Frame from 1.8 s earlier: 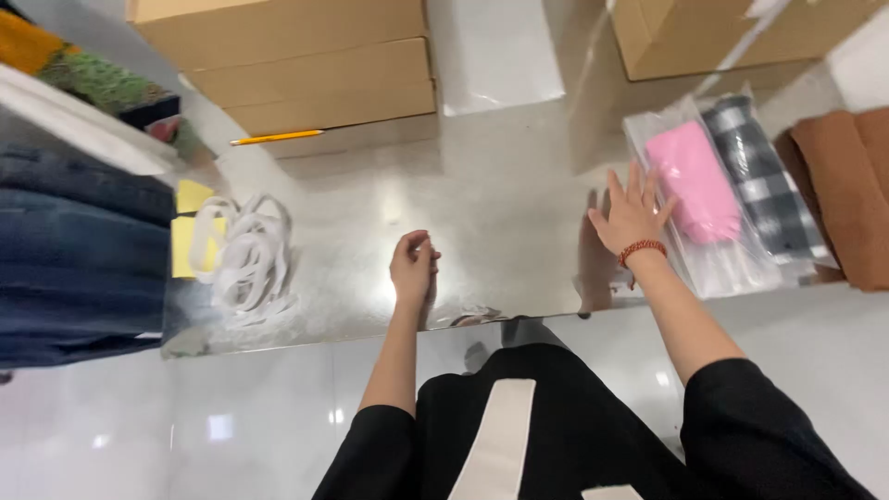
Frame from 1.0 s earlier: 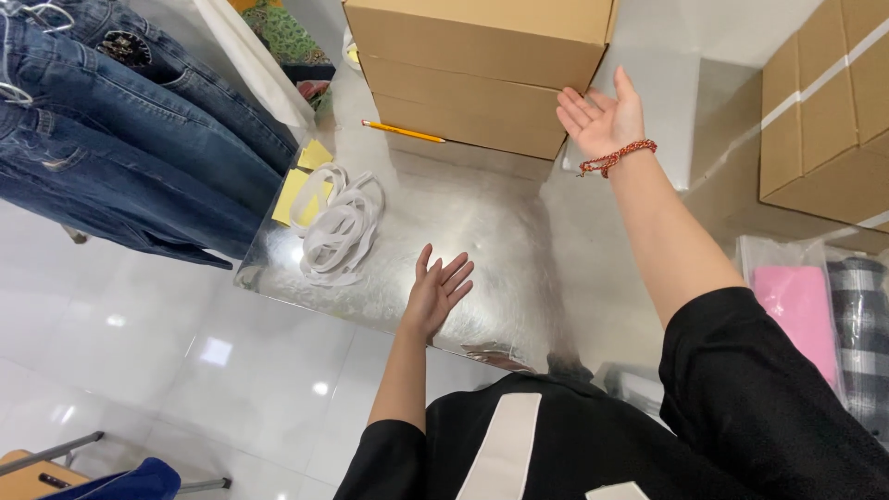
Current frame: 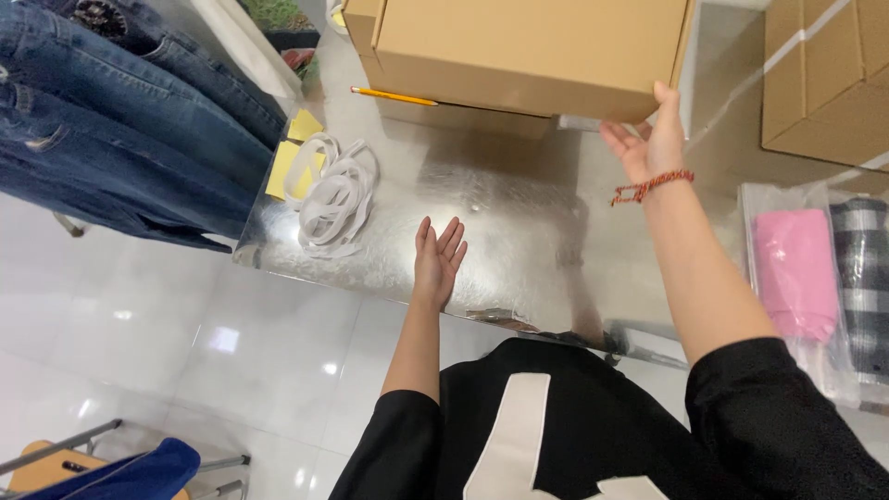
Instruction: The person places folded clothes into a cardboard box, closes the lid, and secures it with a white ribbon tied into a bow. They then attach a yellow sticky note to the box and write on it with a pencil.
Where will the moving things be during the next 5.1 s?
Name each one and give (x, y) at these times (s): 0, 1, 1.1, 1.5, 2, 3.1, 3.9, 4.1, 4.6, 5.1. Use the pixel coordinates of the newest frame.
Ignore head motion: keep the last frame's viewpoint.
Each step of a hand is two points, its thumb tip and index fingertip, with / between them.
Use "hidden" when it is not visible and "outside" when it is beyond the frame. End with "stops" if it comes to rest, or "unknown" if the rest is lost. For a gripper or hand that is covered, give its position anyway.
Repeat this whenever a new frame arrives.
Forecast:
brown cardboard mailer box: (528, 49) (584, 257) (579, 269) (584, 274) (563, 222) (529, 159) (497, 152) (503, 152) (517, 175) (523, 176)
pink rolled garment in clear bag: (796, 275) (796, 275) (796, 275) (796, 275) (796, 275) (796, 275) (735, 260) (707, 258) (707, 256) (617, 104)
left hand: (428, 230)/(430, 218) (452, 345)/(451, 327) (449, 362)/(444, 342) (410, 382)/(437, 340) (438, 285)/(416, 260) (417, 262)/(402, 237) (414, 251)/(401, 237) (416, 252)/(405, 241) (423, 252)/(406, 241) (409, 256)/(404, 239)
right hand: (657, 86)/(648, 94) (708, 322)/(693, 318) (705, 322)/(691, 323) (726, 337)/(716, 358) (796, 236)/(778, 212) (607, 132)/(660, 80) (733, 266)/(763, 265) (709, 261)/(736, 251) (694, 286)/(742, 265) (623, 166)/(658, 106)

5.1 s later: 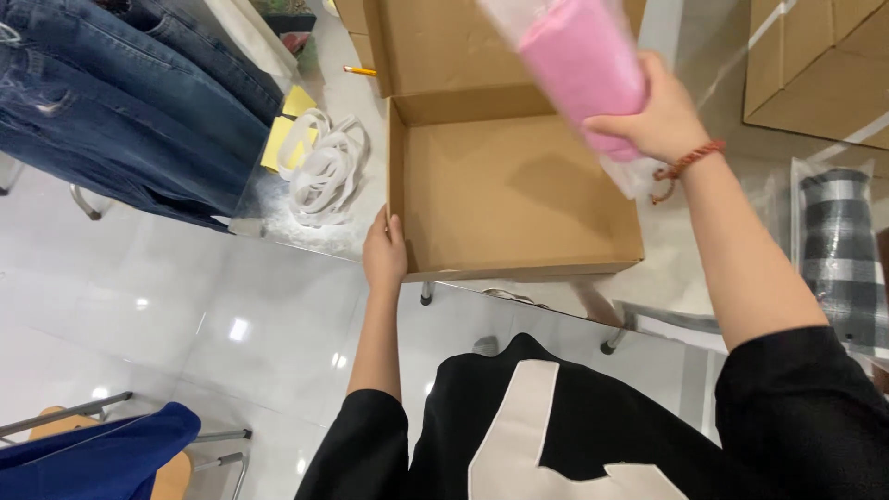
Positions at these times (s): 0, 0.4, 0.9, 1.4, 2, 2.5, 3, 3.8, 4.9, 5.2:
brown cardboard mailer box: (503, 146) (498, 136) (503, 137) (499, 118) (498, 125) (493, 130) (508, 159) (505, 136) (528, 163) (538, 204)
pink rolled garment in clear bag: (586, 69) (505, 142) (502, 146) (507, 149) (507, 149) (507, 149) (507, 149) (507, 149) (507, 149) hidden
plaid rolled garment in clear bag: (840, 250) (840, 250) (840, 250) (825, 254) (815, 260) (736, 249) (540, 111) (508, 203) (508, 203) hidden
left hand: (391, 219)/(388, 205) (386, 215)/(382, 206) (392, 217)/(385, 204) (403, 217)/(383, 189) (563, 230)/(550, 202) (536, 218)/(527, 202) (392, 215)/(386, 199) (388, 213)/(385, 194) (392, 220)/(392, 205) (382, 259)/(420, 248)
right hand: (589, 127)/(623, 68) (511, 163)/(504, 119) (495, 188)/(499, 144) (829, 231)/(882, 217) (808, 253)/(859, 284) (731, 261)/(772, 267) (559, 162)/(573, 113) (618, 36)/outside (723, 169)/(720, 163) (737, 271)/(721, 261)

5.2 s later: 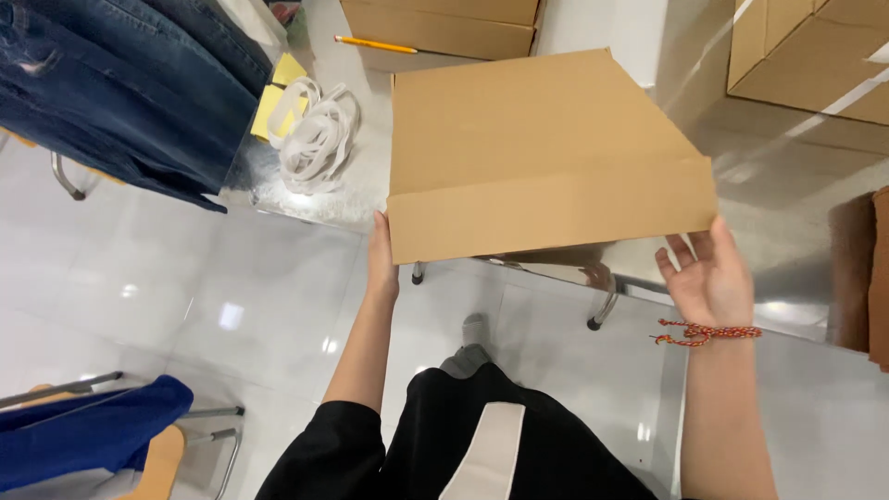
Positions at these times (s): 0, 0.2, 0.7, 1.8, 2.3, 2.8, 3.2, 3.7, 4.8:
brown cardboard mailer box: (528, 156) (522, 171) (520, 176) (526, 168) (546, 71) (549, 40) (547, 25) (543, 26) (535, 130)
left hand: (375, 210)/(412, 204) (377, 226)/(405, 211) (410, 242)/(390, 224) (380, 171)/(390, 192) (321, 55)/(370, 55) (329, 32)/(360, 7) outside outside (389, 130)/(391, 125)
right hand: (715, 216)/(701, 209) (672, 264)/(666, 278) (668, 271)/(709, 272) (705, 184)/(666, 197) (756, 87)/(734, 80) (724, 72)/(749, 29) outside (734, 3)/outside (495, 152)/(510, 129)

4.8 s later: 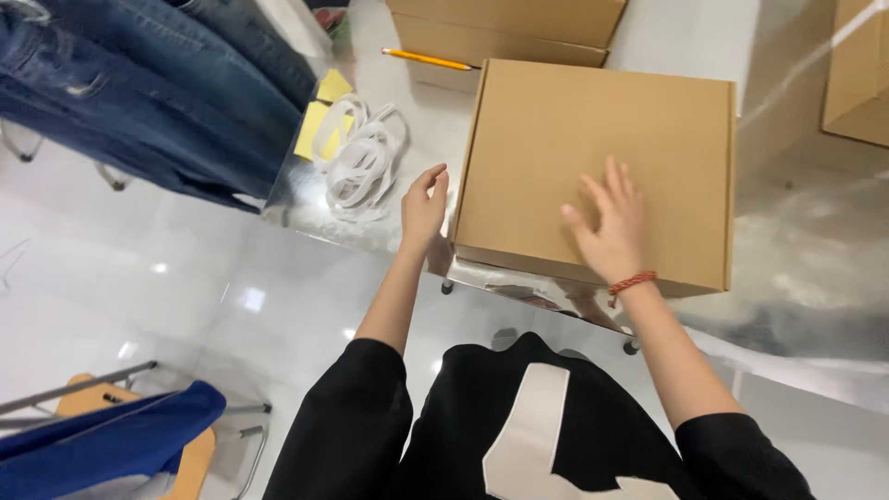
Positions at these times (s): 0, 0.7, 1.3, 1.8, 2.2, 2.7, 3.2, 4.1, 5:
brown cardboard mailer box: (600, 174) (580, 178) stops
white ribbon: (360, 174) (348, 166) (368, 380) outside outside outside outside outside outside
left hand: (443, 173)/(445, 164) (349, 175)/(354, 174) (326, 374)/(305, 339) outside outside outside outside outside outside
right hand: (563, 208)/(580, 180) (462, 248)/(476, 211) (445, 322)/(439, 273) (463, 440)/(441, 443) (539, 378)/(532, 366) outside/(460, 483) (520, 382)/(508, 382) (565, 392)/(577, 396) (571, 437)/(572, 438)

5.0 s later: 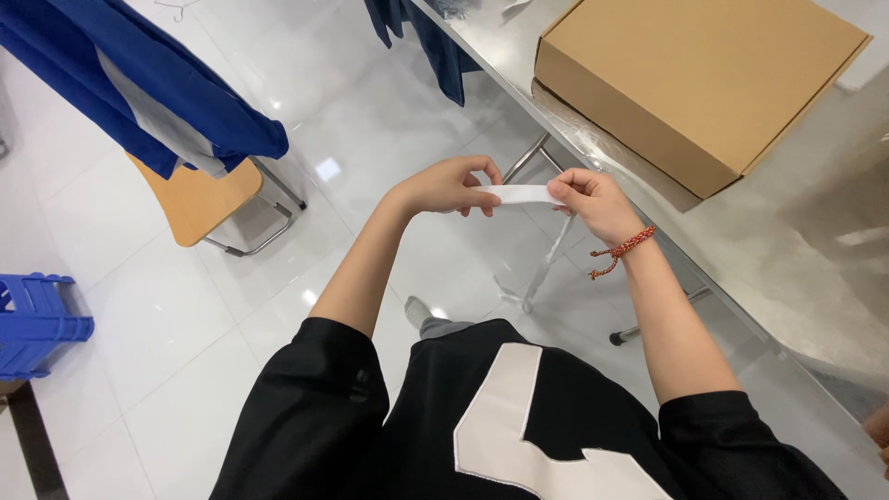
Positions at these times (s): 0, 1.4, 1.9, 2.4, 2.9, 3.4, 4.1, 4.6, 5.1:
brown cardboard mailer box: (694, 76) (694, 76) (694, 76) (694, 76) (694, 76) (694, 76) (694, 76) (694, 76) (678, 93)
white ribbon: (521, 194) (584, 171) (658, 177) (647, 119) (606, 107) (616, 98) (696, 45) (682, 68) (680, 85)
left hand: (495, 205)/(498, 193) (539, 135)/(514, 165) (547, 98)/(522, 102) (510, 7)/(487, 7) outside outside outside outside (581, 10)/(580, 22)
right hand: (550, 183)/(549, 193) (648, 191)/(640, 192) (799, 261)/(802, 268) (828, 252)/(825, 278) (770, 239)/(776, 248) (793, 237)/(800, 252) (839, 135)/(840, 152) (795, 144)/(794, 151) (778, 169)/(772, 174)

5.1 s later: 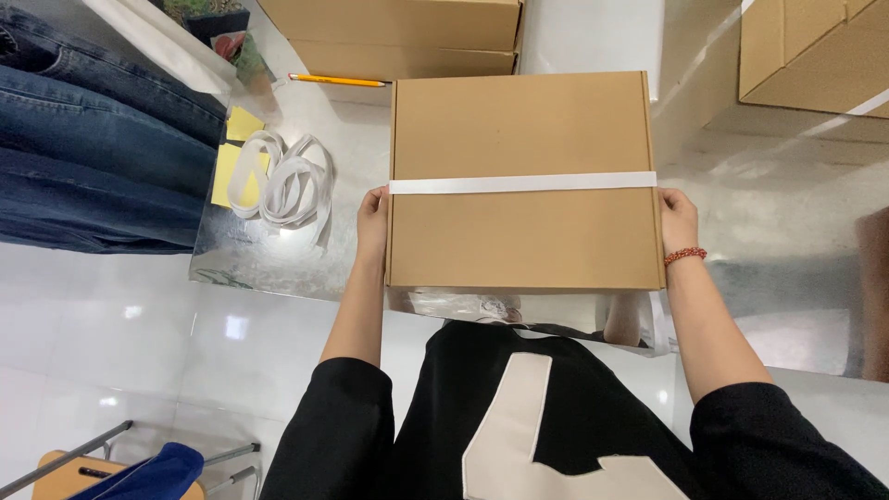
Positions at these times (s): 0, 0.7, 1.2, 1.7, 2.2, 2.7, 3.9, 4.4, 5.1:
brown cardboard mailer box: (524, 181) (584, 205) (571, 113) (582, 117) (583, 126) stops
white ribbon: (524, 182) (554, 148) (713, 237) (667, 252) (558, 223) (556, 227) (531, 238) (543, 228) (545, 227)
left hand: (387, 185)/(394, 191) (393, 197)/(396, 187) (380, 150)/(377, 146) (388, 199)/(398, 197) (521, 228)/(519, 227) (570, 240)/(563, 231) (547, 229)/(547, 218) (545, 251)/(545, 231) (534, 224)/(520, 248)
right hand: (651, 190)/(647, 192) (713, 202)/(719, 203) (729, 162)/(735, 177) (681, 208)/(676, 215) (569, 215)/(558, 215) (559, 209)/(555, 219) (562, 256)/(556, 245) (577, 243)/(579, 232) (563, 230)/(572, 227)

